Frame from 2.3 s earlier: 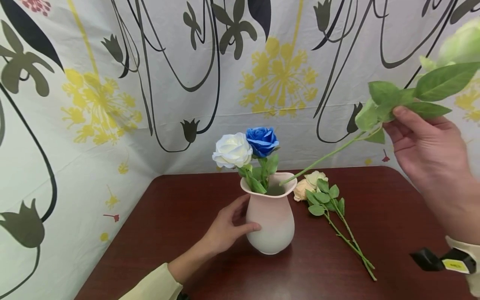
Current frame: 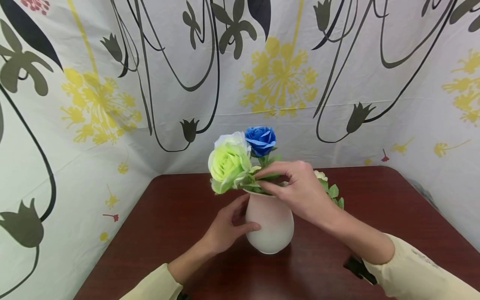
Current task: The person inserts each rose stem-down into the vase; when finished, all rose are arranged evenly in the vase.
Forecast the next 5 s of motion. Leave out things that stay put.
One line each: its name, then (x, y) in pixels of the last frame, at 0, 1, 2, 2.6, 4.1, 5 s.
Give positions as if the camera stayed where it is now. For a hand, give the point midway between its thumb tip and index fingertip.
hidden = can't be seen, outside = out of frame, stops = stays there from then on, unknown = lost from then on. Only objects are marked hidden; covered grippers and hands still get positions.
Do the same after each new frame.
light green rose: (233, 169) (226, 179) stops
cream rose: (331, 196) (331, 196) (331, 196) (331, 196) (337, 205) (337, 203)
right hand: (259, 182) (256, 186) (288, 167) (336, 155) (343, 200) (344, 201)

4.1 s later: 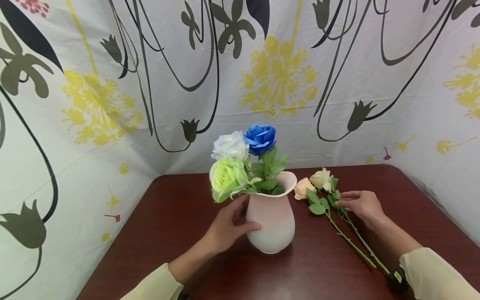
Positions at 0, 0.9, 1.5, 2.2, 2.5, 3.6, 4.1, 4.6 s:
cream rose: (337, 204) (338, 202) (339, 197) (341, 191) (344, 188) hidden (377, 131) (408, 104)
right hand: (344, 199) (346, 200) (348, 196) (349, 186) (354, 181) unknown

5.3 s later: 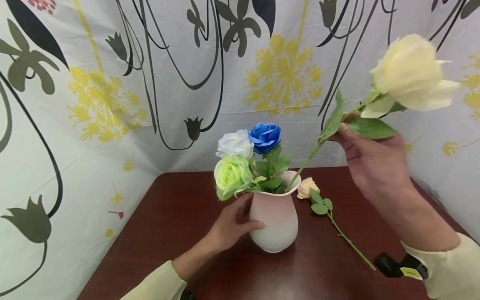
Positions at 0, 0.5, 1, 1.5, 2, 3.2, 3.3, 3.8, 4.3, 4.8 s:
cream rose: (364, 107) (297, 138) (265, 159) (262, 170) (262, 176) (268, 172) stops
right hand: (348, 120) (294, 157) (285, 181) (282, 186) (277, 186) (320, 160) (323, 162) (329, 180) (332, 196) (331, 204)

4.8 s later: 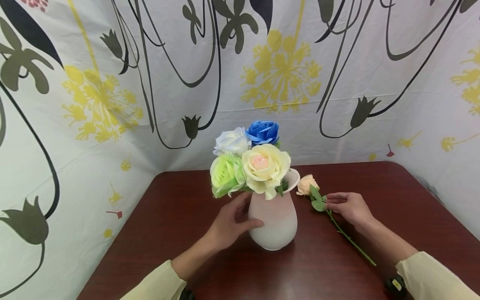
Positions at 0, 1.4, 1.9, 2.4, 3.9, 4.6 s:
peach rose: (323, 204) (321, 204) (324, 191) (336, 170) (382, 113) (403, 95)
right hand: (330, 201) (327, 205) (332, 192) (342, 170) (371, 124) (384, 104)

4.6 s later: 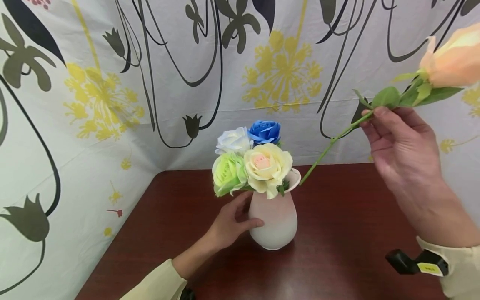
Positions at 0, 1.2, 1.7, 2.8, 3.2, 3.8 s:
peach rose: (405, 96) (307, 130) (289, 142) (290, 147) stops
right hand: (385, 105) (306, 145) (294, 166) stops

